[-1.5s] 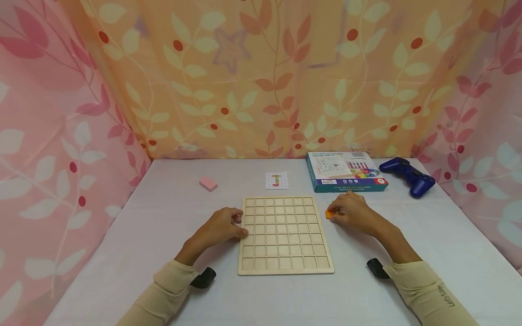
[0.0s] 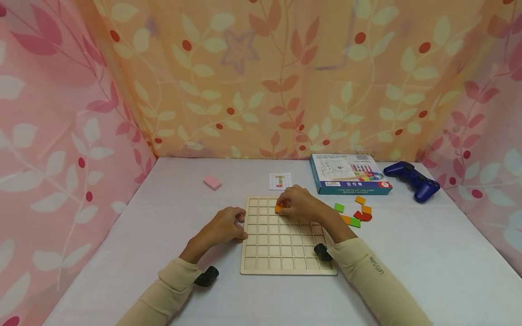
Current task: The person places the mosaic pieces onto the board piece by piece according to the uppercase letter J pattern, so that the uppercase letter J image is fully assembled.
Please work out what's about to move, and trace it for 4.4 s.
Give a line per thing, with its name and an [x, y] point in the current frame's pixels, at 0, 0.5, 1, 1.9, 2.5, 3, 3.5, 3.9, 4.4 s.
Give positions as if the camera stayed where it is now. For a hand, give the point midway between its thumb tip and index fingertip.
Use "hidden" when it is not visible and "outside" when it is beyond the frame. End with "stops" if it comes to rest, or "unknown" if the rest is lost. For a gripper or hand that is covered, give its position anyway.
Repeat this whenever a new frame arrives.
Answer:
orange square tile: [360, 200] [360, 200] [360, 200] hidden hidden [361, 200] [360, 199] [355, 194] [325, 197]
right hand: [277, 211] [270, 211] [272, 213] [317, 197] [349, 197] [361, 201] [360, 201] [353, 197] [323, 199]

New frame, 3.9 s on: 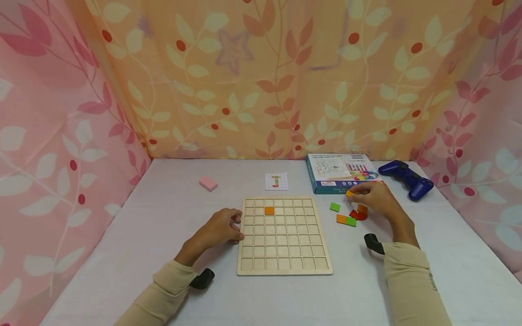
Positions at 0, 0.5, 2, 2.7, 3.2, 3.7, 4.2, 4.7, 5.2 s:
orange square tile: [350, 194] [321, 196] [289, 210] stops
green square tile: [334, 207] [334, 207] [334, 207] hidden hidden [334, 205] [338, 207] [333, 207] [314, 205]
right hand: [348, 197] [318, 198] [288, 211] [294, 207] [312, 205] [331, 207] [336, 209] [332, 209] [313, 207]

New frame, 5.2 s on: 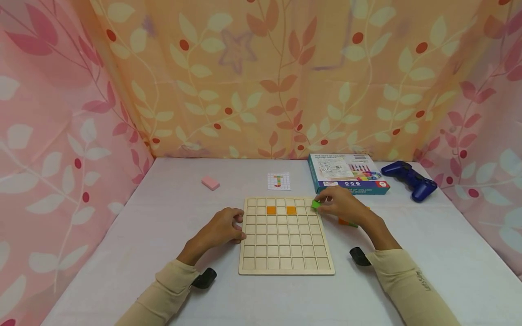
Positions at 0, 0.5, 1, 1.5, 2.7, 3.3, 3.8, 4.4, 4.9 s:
green square tile: [316, 205] [293, 205] [282, 209] stops
orange square tile: [365, 209] [365, 209] [365, 209] [365, 209] hidden [365, 208] [368, 209] [358, 207] [329, 211]
right hand: [315, 207] [292, 207] [281, 212] [279, 213] [337, 208] [359, 210] [368, 211] [357, 210] [329, 214]

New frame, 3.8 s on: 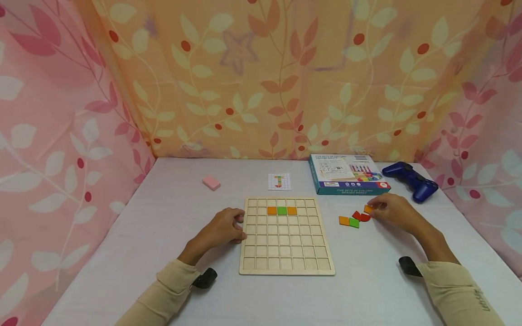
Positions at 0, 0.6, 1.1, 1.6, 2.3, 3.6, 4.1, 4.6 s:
orange square tile: [369, 209] [359, 208] [330, 212] [304, 214] [283, 218] stops
right hand: [368, 212] [358, 211] [330, 214] [302, 217] [281, 221] [292, 220] [327, 218] [346, 223]

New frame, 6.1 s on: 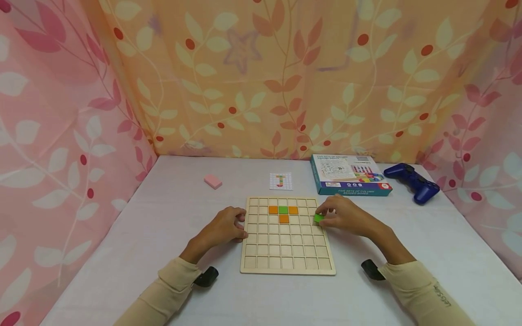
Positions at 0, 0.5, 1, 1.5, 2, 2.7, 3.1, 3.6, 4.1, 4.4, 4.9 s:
green square tile: [318, 218] [293, 223] [285, 227] stops
orange square tile: [345, 220] [345, 220] [345, 220] [345, 220] [345, 220] [345, 220] [345, 221] [345, 221] [342, 221] [334, 222] [315, 223]
right hand: [316, 220] [291, 227] [282, 231] [282, 232] [290, 229] [329, 224] [342, 223] [344, 224] [341, 225] [332, 225] [313, 227]

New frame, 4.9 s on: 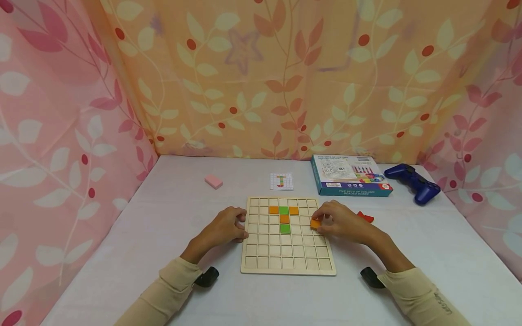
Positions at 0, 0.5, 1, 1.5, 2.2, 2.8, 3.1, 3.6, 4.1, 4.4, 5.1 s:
orange square tile: [316, 224] [297, 229] [288, 235] [286, 239] stops
red quarter-circle tile: [360, 214] [360, 214] [360, 214] [360, 214] [360, 214] [360, 214] [360, 214] [360, 217] [359, 217] [354, 217] [320, 230]
right hand: [313, 227] [295, 233] [285, 239] [283, 242] [302, 232] [336, 218] [349, 217] [358, 219] [357, 221] [351, 221] [315, 234]

